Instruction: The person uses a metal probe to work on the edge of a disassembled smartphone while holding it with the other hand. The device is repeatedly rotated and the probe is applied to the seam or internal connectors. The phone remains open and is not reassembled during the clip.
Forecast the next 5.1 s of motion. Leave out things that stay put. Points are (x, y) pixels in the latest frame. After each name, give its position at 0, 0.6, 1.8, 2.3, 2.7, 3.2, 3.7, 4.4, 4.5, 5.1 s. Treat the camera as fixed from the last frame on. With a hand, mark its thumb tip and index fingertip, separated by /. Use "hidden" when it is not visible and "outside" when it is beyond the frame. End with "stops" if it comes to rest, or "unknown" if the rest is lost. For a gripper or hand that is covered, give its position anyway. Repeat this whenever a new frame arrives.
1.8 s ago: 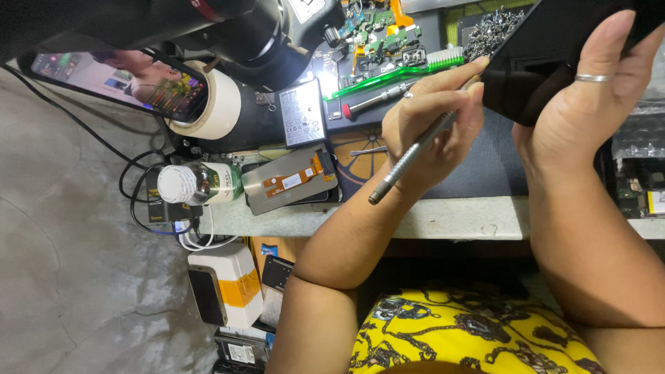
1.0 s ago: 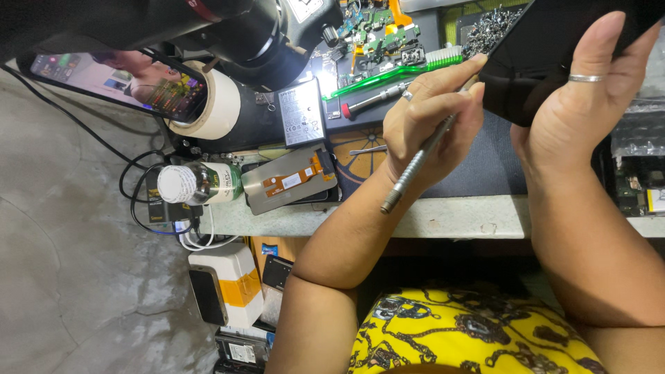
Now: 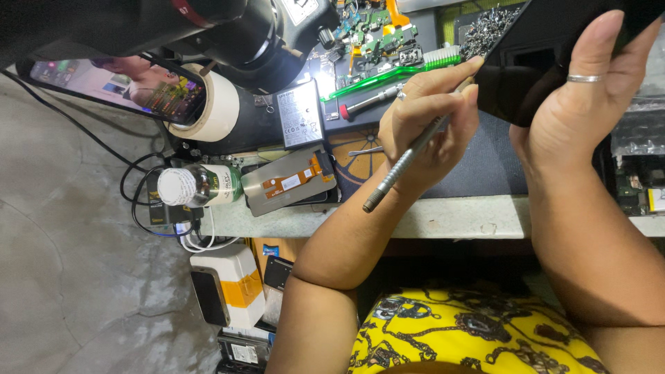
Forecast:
black smartphone: (542, 47) (543, 43) (536, 49) (469, 103) (454, 127) (441, 155) (439, 155) (445, 151) (448, 150) (450, 150)
silver metal probe: (418, 145) (418, 146) (406, 133) (347, 186) (339, 190) (330, 179) (357, 178) (358, 195) (359, 195) (364, 203)
left hand: (477, 93)/(449, 93) (475, 93)/(450, 94) (464, 92)/(444, 87) (383, 170)/(371, 164) (359, 177)/(354, 171) (363, 164)/(355, 161) (395, 167)/(385, 158) (392, 173)/(385, 165) stops
right hand: (607, 31)/outside (609, 28)/outside (601, 35)/(593, 2) (469, 134)/(483, 89) (443, 159)/(450, 130) (472, 150)/(498, 123) (431, 168)/(431, 160) (427, 172)/(419, 152) (429, 172)/(417, 152) (427, 168)/(430, 154)

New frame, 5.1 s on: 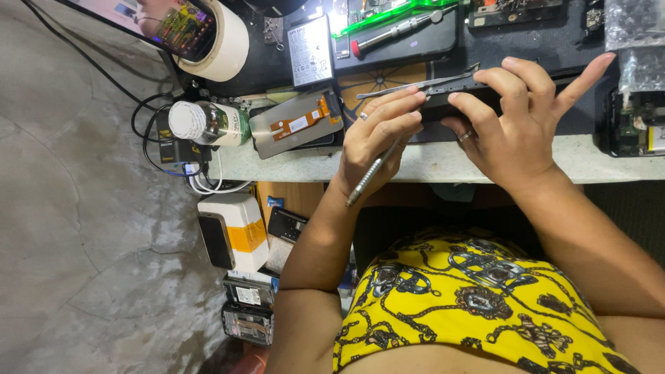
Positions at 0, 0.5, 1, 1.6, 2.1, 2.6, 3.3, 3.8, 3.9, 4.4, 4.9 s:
silver metal probe: (381, 158) (382, 161) (385, 168) (387, 164) (399, 161) (409, 160) (413, 160) (411, 154) (412, 156) (395, 162) (381, 164)
left hand: (421, 125)/(417, 113) (415, 123)/(412, 115) (419, 124)/(414, 119) (423, 123)/(422, 115) (434, 122)/(432, 115) (442, 122)/(444, 112) (449, 124)/(452, 112) (447, 124)/(447, 112) (446, 123)/(448, 111) (422, 125)/(426, 116) (408, 127)/(409, 121)
right hand: (456, 122)/(461, 104) (455, 122)/(461, 102) (458, 121)/(464, 103) (459, 120)/(464, 105) (461, 120)/(468, 104) (465, 118)/(470, 99) (460, 114)/(481, 95) (453, 116)/(472, 84) (454, 117)/(473, 86) (462, 121)/(478, 87) (460, 118)/(472, 91)

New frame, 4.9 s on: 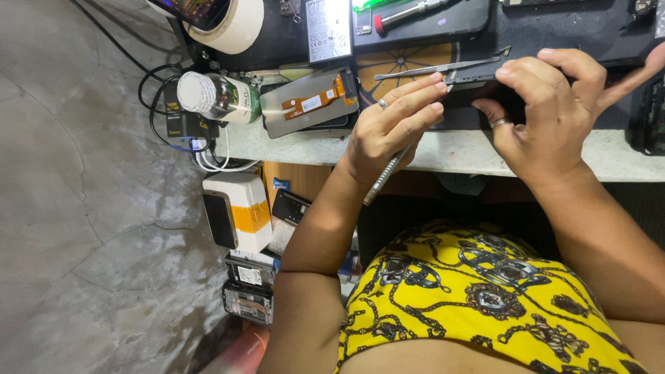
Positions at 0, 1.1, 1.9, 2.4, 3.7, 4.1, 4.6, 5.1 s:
silver metal probe: (402, 151) (408, 151) (437, 151) (437, 147) (395, 150) (400, 149) (411, 149) (410, 134)
left hand: (435, 112)/(438, 106) (440, 116)/(442, 106) (469, 119)/(479, 101) (472, 114)/(482, 95) (428, 107)/(429, 102) (435, 110)/(433, 102) (441, 110)/(444, 102) (447, 108)/(448, 98)
right hand: (489, 107)/(506, 77) (487, 105)/(501, 91) (487, 101)/(514, 81) (482, 102)/(522, 77) (489, 103)/(497, 85) (488, 101)/(496, 88) (495, 101)/(496, 93) (498, 104)/(494, 96)

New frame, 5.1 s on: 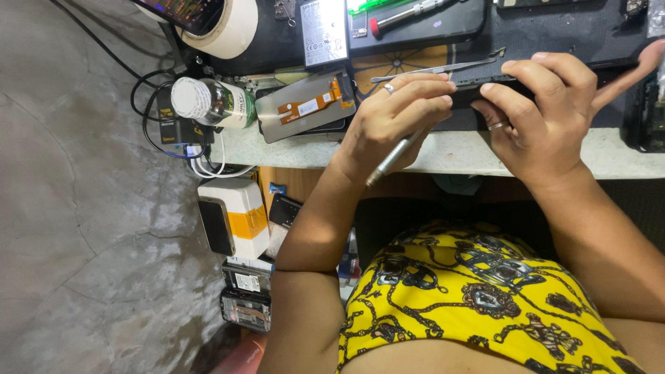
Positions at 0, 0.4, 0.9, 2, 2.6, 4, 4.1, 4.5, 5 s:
black smartphone: (511, 88) (510, 89) (512, 89) (509, 90) (509, 93) (526, 86) (524, 84) (531, 90) (516, 92)
silver metal probe: (406, 140) (399, 121) (410, 153) (417, 155) (419, 153) (442, 147) (450, 149) (479, 149) (463, 149)
left hand: (443, 113)/(443, 104) (445, 107)/(439, 98) (443, 116)/(448, 106) (455, 116)/(457, 106) (459, 113)/(460, 103) (482, 109)/(485, 97) (492, 108)/(497, 93) (517, 112)/(529, 90) (502, 113)/(515, 98)
right hand: (493, 108)/(489, 101) (492, 111)/(491, 103) (486, 104)/(495, 95) (483, 101)/(496, 91) (483, 101)/(521, 87) (501, 103)/(598, 47) (501, 101)/(597, 47) (525, 91)/(607, 47) (548, 75)/(566, 66)

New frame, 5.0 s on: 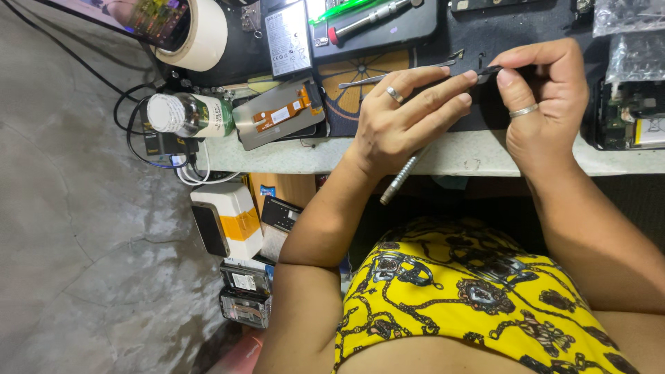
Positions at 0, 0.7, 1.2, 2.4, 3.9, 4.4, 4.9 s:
black smartphone: (470, 89) (466, 94) (465, 94) (471, 93) (496, 82) (485, 84) (484, 83)
silver metal probe: (422, 149) (432, 155) (428, 159) (421, 167) (415, 164) (398, 167) (388, 170)
left hand: (457, 111)/(465, 96) (461, 116)/(469, 100) (456, 115)/(462, 104) (442, 125)/(449, 112) (435, 120)/(439, 109) (417, 122)/(417, 112) (404, 123)/(407, 115)
right hand: (501, 71)/(517, 62) (490, 72)/(516, 70) (492, 77)/(519, 65) (472, 89)/(516, 68) (486, 81)/(515, 68) (493, 85)/(518, 70) (497, 87)/(528, 71)

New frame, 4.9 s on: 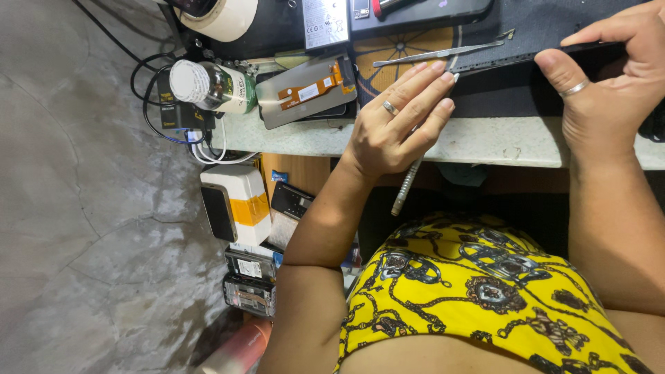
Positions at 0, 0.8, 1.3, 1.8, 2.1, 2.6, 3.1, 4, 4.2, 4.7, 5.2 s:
silver metal probe: (420, 157) (407, 160) (407, 159) (408, 156) (399, 138) (391, 114) (419, 154) (408, 137) (403, 126) (396, 124) (413, 149)
left hand: (442, 109)/(447, 99) (427, 109)/(431, 103) (438, 106)/(435, 105) (438, 104)/(440, 101) (432, 101)/(439, 93) (444, 90)/(433, 84) (437, 102)/(441, 102) (438, 97)/(443, 87) (446, 91)/(442, 84) (443, 95)/(439, 86) (440, 99)/(443, 95)
right hand: (542, 77)/(578, 62) (544, 76)/(577, 63) (537, 71)/(573, 61) (538, 74)/(574, 62) (537, 72)/(573, 62) (537, 70)/(574, 62) (538, 70)/(576, 61) (501, 103)/(517, 73) (494, 102)/(496, 79) (492, 104)/(501, 81) (490, 103)/(496, 74)

